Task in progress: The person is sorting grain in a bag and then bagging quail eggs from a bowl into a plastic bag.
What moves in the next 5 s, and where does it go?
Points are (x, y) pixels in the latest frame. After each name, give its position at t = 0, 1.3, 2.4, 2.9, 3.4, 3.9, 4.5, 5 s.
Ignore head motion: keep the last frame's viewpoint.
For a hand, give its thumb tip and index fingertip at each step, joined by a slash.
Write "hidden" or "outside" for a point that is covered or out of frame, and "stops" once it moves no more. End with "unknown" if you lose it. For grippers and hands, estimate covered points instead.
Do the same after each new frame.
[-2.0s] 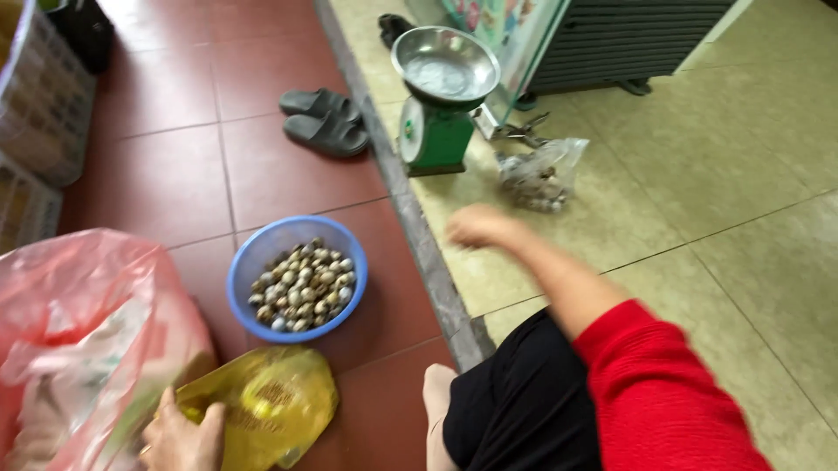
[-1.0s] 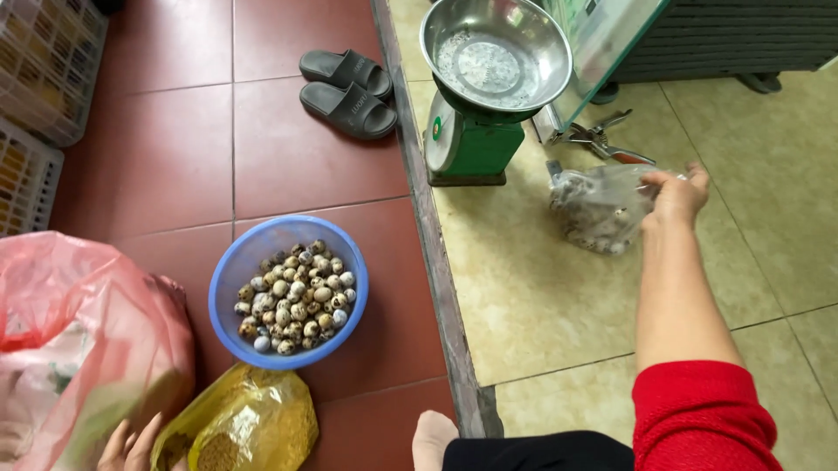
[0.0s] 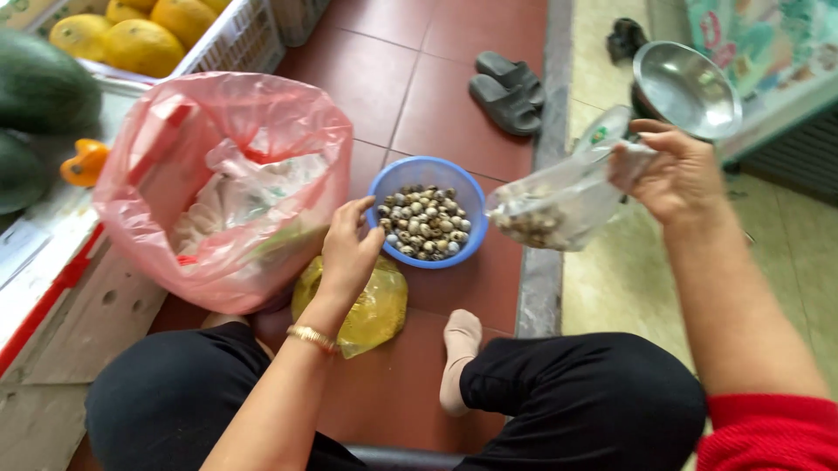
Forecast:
clear plastic bag of quail eggs: (557, 199) (425, 168) (428, 180) (429, 186) stops
left hand: (379, 232)/(374, 201) (434, 163)/(429, 154) (389, 154)/(405, 127) (396, 164)/(410, 159) (390, 169)/(393, 158) (386, 166)/(395, 165) (391, 187)/(397, 175) (406, 187)/(399, 183)
right hand: (641, 141)/(640, 127) (443, 147)/(440, 139) (463, 160)/(446, 146) (466, 168)/(449, 159) (461, 172)/(453, 164) (461, 176)/(457, 165) (464, 198)/(463, 188) (449, 174)/(461, 176)

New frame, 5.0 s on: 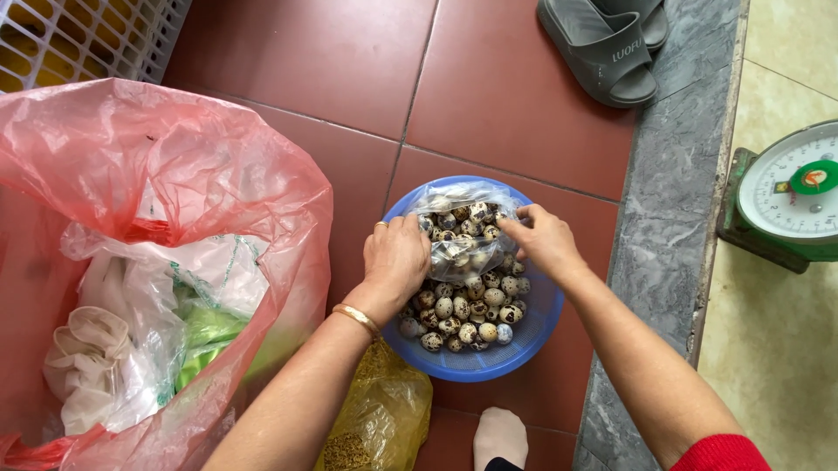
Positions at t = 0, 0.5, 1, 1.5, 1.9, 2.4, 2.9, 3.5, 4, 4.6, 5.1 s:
left hand: (424, 239)/(413, 226) (440, 262)/(414, 220) (425, 243)/(412, 228) (435, 276)/(409, 221) (434, 274)/(409, 216) (435, 270)/(414, 207) (430, 262)/(412, 224) (430, 247)/(415, 207) (415, 248)/(410, 212) (408, 247)/(405, 215) (418, 245)/(411, 212)
right hand: (498, 225)/(517, 214) (494, 264)/(515, 221) (510, 253)/(511, 220) (475, 242)/(472, 233) (503, 249)/(505, 223) (508, 245)/(508, 184) (495, 242)/(504, 191) (462, 251)/(489, 190) (445, 270)/(479, 196) (447, 269)/(483, 192) (474, 233)/(484, 195)

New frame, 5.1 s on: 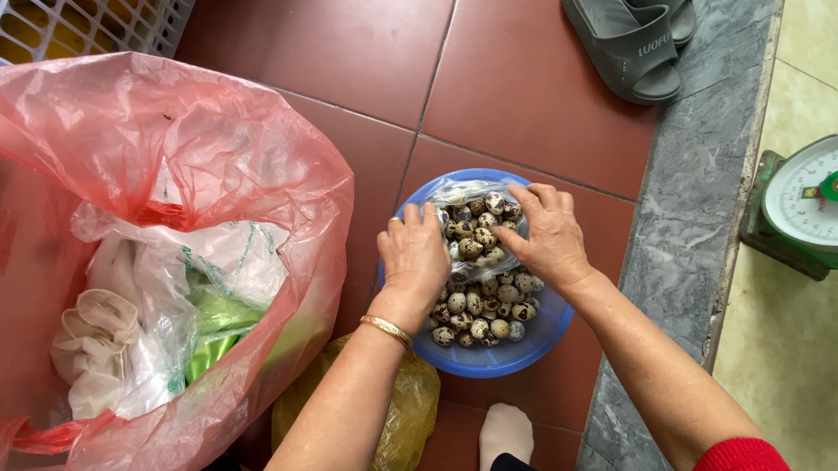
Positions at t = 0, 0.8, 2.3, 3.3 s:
blue plastic bowl of quail eggs: (478, 273) (478, 273) (491, 254) (491, 250)
yellow plastic bag of grain: (394, 406) (394, 406) (394, 406) (378, 418)
left hand: (436, 241)/(430, 206) (455, 247)/(435, 198) outside/(365, 424) (354, 462)/(328, 386)
right hand: (494, 230)/(506, 191) (495, 230)/(502, 179) (532, 328)/(518, 320) (497, 332)/(488, 328)

